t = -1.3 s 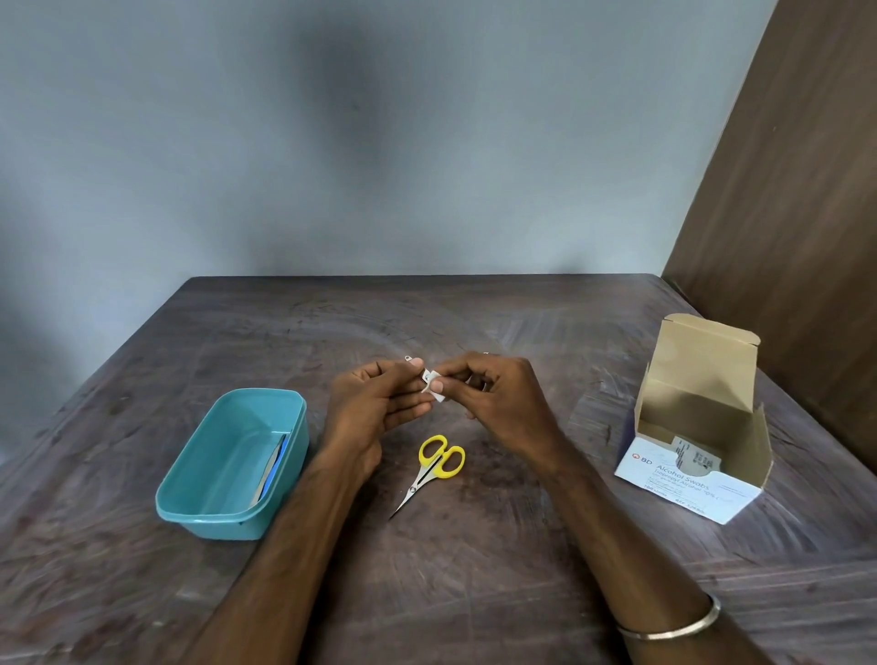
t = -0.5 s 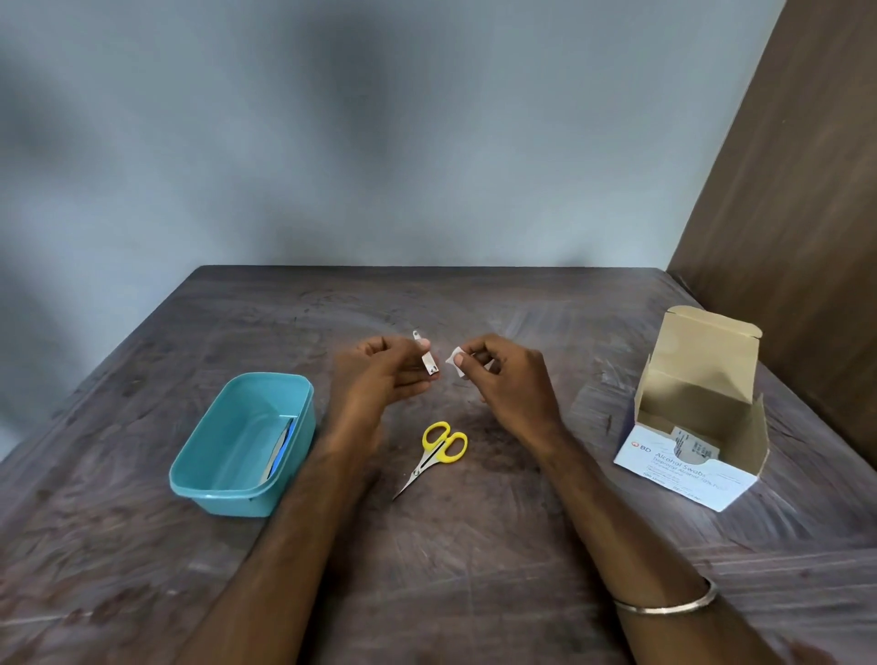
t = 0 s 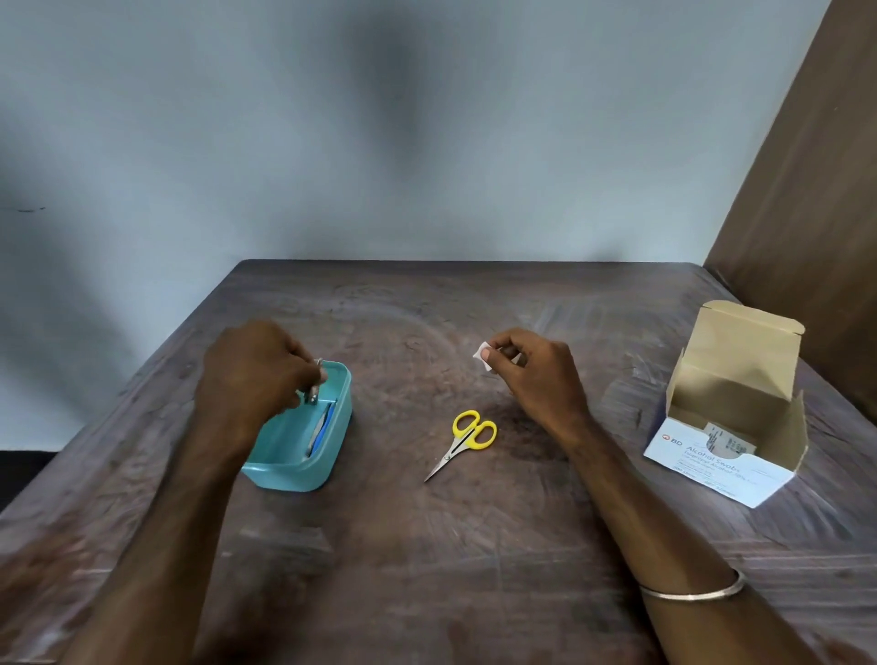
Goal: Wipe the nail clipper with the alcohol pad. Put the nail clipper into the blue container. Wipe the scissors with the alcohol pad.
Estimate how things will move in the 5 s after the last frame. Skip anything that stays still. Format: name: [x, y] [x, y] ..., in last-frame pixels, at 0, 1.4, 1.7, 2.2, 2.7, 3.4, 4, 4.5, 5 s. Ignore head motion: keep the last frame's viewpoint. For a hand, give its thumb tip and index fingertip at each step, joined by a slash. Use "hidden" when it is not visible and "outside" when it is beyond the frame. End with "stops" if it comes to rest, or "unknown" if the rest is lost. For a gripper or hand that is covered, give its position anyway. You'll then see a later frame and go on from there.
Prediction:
metal nail clipper: [315, 384] [309, 429] stops
white alcohol pad: [482, 355] [489, 356] [487, 354] [476, 353] [510, 333] [505, 347] [488, 347] [483, 350] [486, 354]
yellow-handled scissors: [462, 443] [462, 443] [471, 430] [470, 384] [497, 367] [504, 363] [488, 367] [488, 372] [484, 377]
left hand: [320, 374]/[315, 385] [466, 408]/[455, 402] [466, 398]/[464, 396] [456, 352]/[452, 337] [467, 348]/[465, 328] [495, 367]/[497, 355] [471, 355]/[474, 375] [473, 361]/[478, 379] [473, 363]/[479, 379]
right hand: [485, 349]/[487, 353] [488, 351]/[492, 350] [487, 351]/[490, 352] [478, 356]/[483, 353] [510, 341]/[514, 340] [505, 352]/[503, 351] [487, 349]/[498, 343] [484, 353]/[481, 362] [484, 352]/[480, 362]

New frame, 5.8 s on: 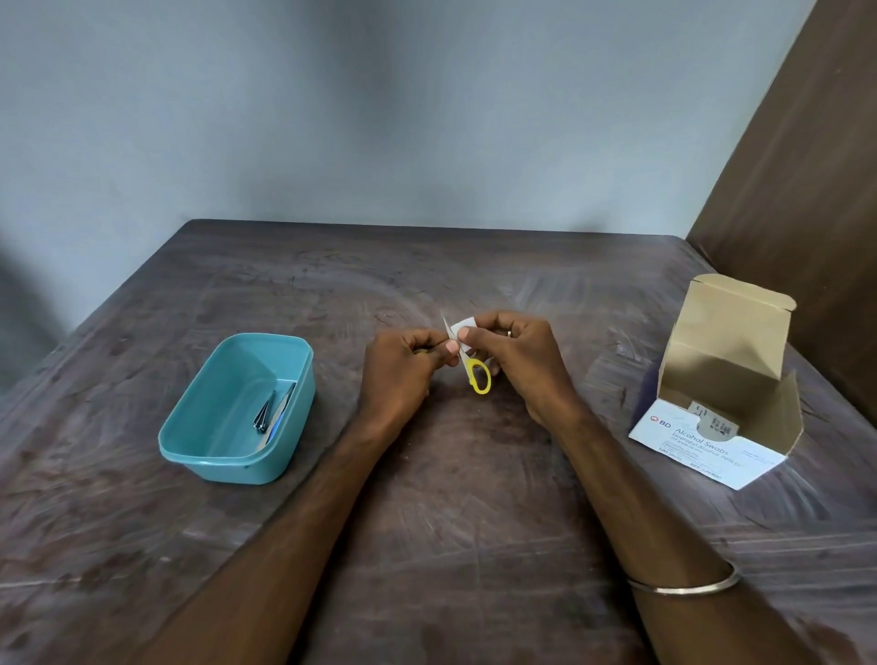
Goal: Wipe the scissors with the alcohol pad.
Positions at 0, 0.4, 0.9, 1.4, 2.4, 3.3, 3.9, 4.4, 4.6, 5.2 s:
white alcohol pad: [465, 328] [463, 329] [465, 329] [475, 325] [467, 337] [468, 335] [468, 341] [489, 341] [490, 334] [483, 310]
yellow-handled scissors: [463, 355] [464, 359] [463, 359] [463, 356] [461, 367] [465, 376] [463, 376] [466, 360] [478, 362] [420, 321]
left hand: [453, 339]/[457, 355] [453, 341]/[458, 356] [454, 341]/[458, 357] [455, 341]/[458, 356] [458, 351]/[461, 343] [464, 363]/[443, 330] [462, 364]/[442, 334] [470, 362]/[470, 338] [477, 357]/[483, 342] [434, 311]/[432, 313]
right hand: [464, 331]/[463, 330] [466, 333]/[464, 339] [467, 332]/[464, 340] [477, 320]/[468, 335] [462, 336]/[469, 323] [465, 333]/[464, 341] [465, 335]/[468, 343] [482, 335]/[473, 342] [486, 333]/[478, 340] [481, 313]/[483, 315]

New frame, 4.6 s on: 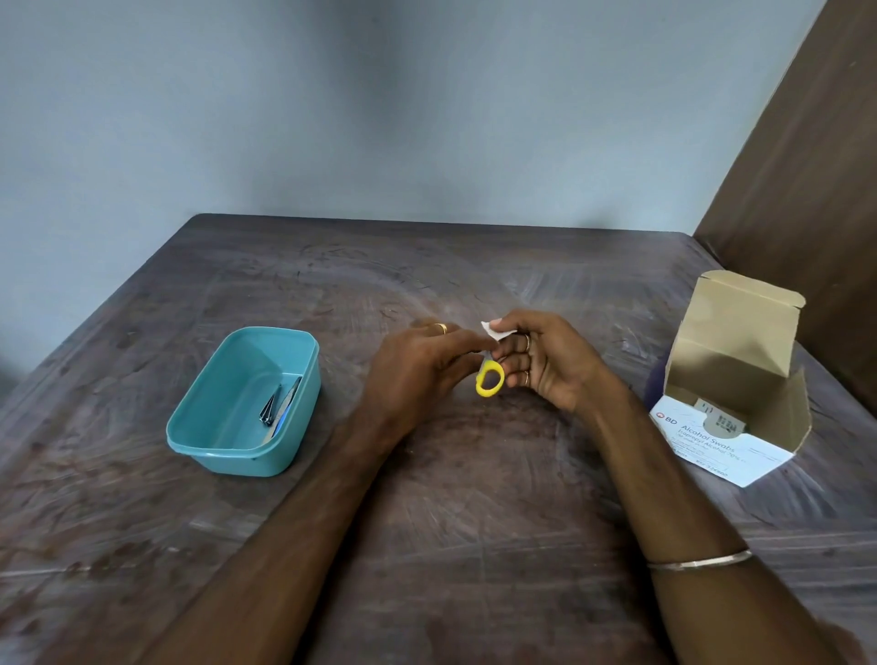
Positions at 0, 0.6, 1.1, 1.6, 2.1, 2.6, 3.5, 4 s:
white alcohol pad: [496, 330] [489, 307] [475, 312] [483, 316] [489, 314] [487, 311] [469, 326] [469, 326]
yellow-handled scissors: [484, 358] [425, 317] [435, 327] [441, 329] [448, 328] [454, 327] [461, 332] [462, 333]
left hand: [483, 353]/[489, 338] [440, 307]/[438, 309] [454, 318]/[450, 320] stops
right hand: [492, 329]/[484, 337] [487, 309]/[489, 311] [474, 314]/[469, 329] [479, 318]/[470, 329] [484, 315]/[475, 326] [483, 312]/[479, 311] [464, 326]/[468, 335] [465, 323]/[466, 334]

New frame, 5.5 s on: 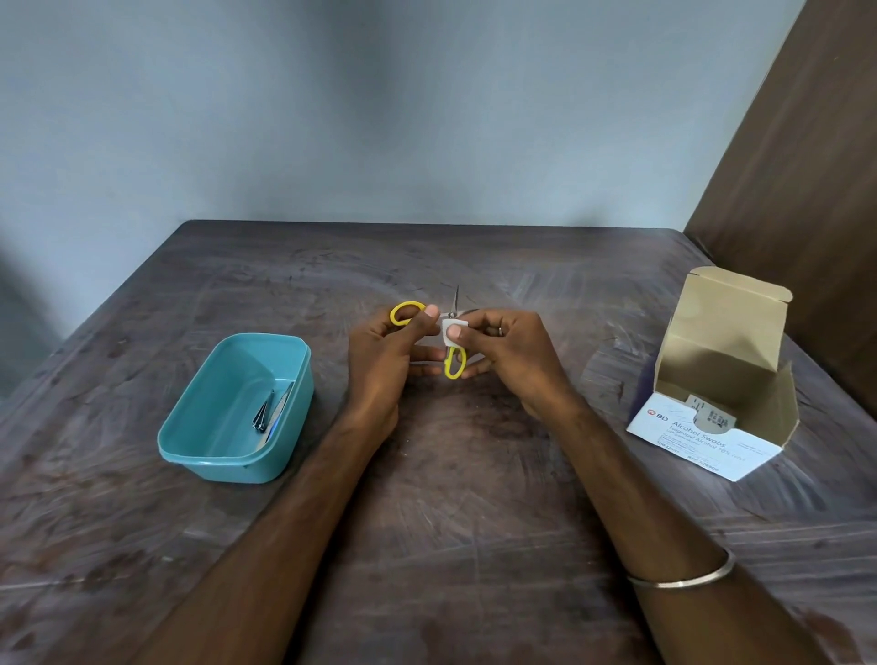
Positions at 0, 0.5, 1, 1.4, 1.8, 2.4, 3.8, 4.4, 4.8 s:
white alcohol pad: [454, 330] [458, 333] [466, 324] [461, 316] [459, 320] [457, 325] [463, 326] [473, 309] [456, 325]
yellow-handled scissors: [447, 329] [445, 329] [451, 325] [462, 330] [467, 335] [463, 334] [458, 330] [447, 327] [450, 331]
left hand: [434, 310]/[434, 314] [435, 313]/[431, 325] [417, 310]/[433, 317] [430, 314]/[449, 321] [445, 319]/[465, 325] [443, 318]/[464, 325] [440, 310]/[455, 322] [454, 343]/[446, 322] [459, 341]/[458, 315]
right hand: [452, 330]/[450, 330] [454, 340]/[453, 333] [464, 326]/[465, 324] [460, 317]/[462, 308] [457, 319]/[463, 316] [457, 318]/[458, 316] [462, 324]/[468, 319] [472, 303]/[479, 303] [453, 322]/[450, 313]

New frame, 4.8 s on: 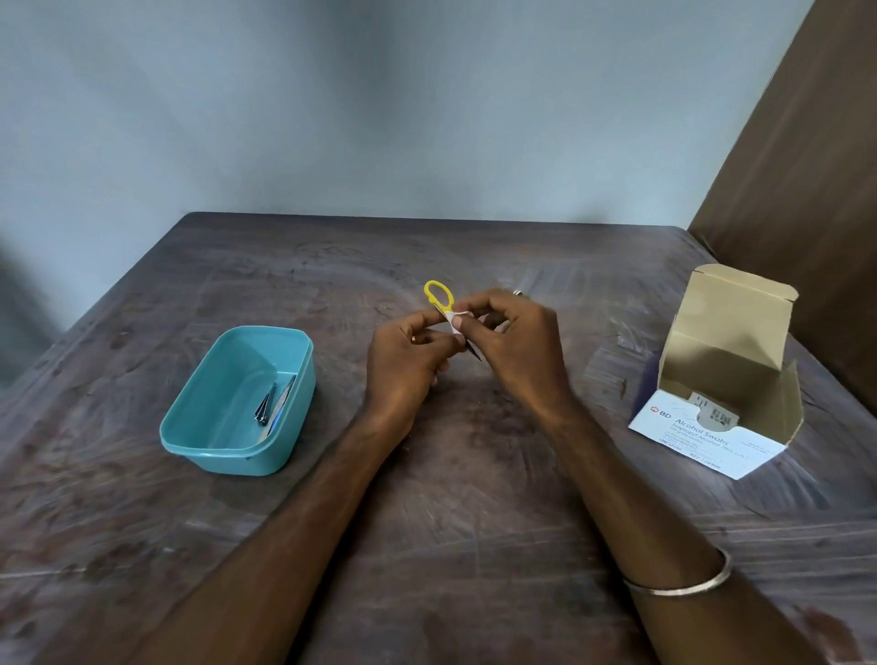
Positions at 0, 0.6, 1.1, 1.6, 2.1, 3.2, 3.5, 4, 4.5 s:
white alcohol pad: [459, 321] [464, 314] [464, 317] [462, 309] [457, 311] [476, 302] [483, 301] [497, 302] [497, 314]
yellow-handled scissors: [454, 326] [458, 328] [459, 330] [461, 330] [455, 328] [472, 332] [476, 332] [454, 320] [444, 323]
left hand: [462, 336]/[462, 311] [463, 350]/[463, 331] [467, 346]/[468, 331] [463, 350]/[463, 330] [459, 344]/[459, 326] [472, 341]/[473, 336] [476, 345]/[481, 335] [445, 312]/[441, 313] [434, 310]/[432, 314]
right hand: [457, 317]/[453, 308] [461, 305]/[466, 306] [461, 310]/[471, 315] [463, 305]/[470, 313] [459, 309]/[465, 314] [481, 299]/[474, 291] [484, 299]/[480, 280] [491, 313]/[504, 280] [501, 313]/[496, 289]

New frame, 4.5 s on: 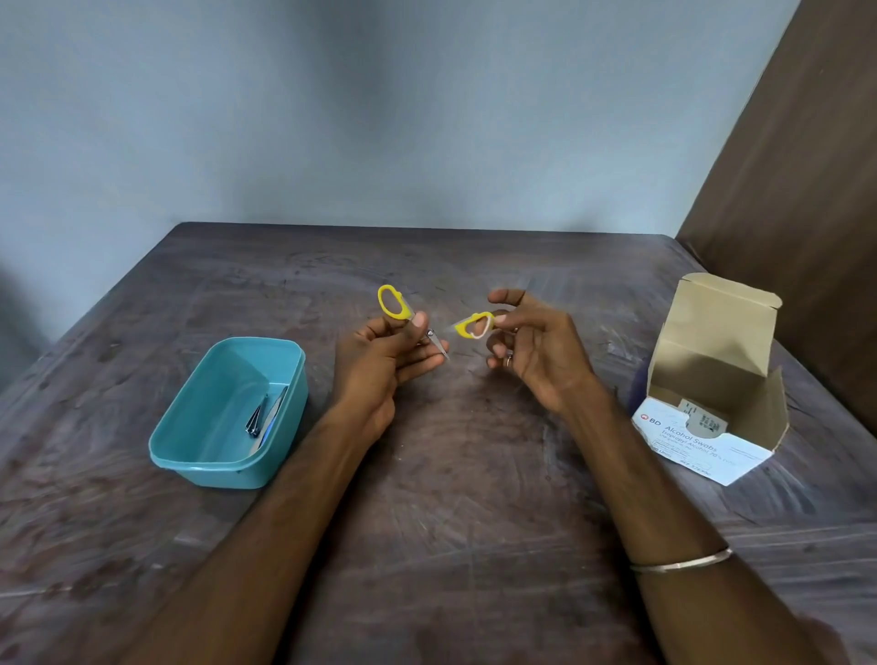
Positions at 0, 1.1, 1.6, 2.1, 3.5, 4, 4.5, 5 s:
white alcohol pad: [488, 324] [458, 357] [479, 325] [453, 325] [481, 343] [483, 310] [475, 302] [451, 323]
yellow-handled scissors: [436, 333] [444, 338] [430, 339] [441, 362] [438, 326] [449, 321] stops
left hand: [426, 321]/[423, 325] [419, 342]/[441, 326] [427, 330]/[432, 335] [446, 349]/[443, 356] [426, 312]/[433, 330] [443, 334]/[443, 333] [441, 328]/[444, 336] [443, 336]/[449, 332]
right hand: [492, 323]/[487, 299] [462, 355]/[461, 323] [481, 330]/[489, 310] [463, 321]/[455, 316] [466, 323]/[486, 302] [490, 303]/[501, 293] [468, 316]/[483, 299] [449, 332]/[459, 328]

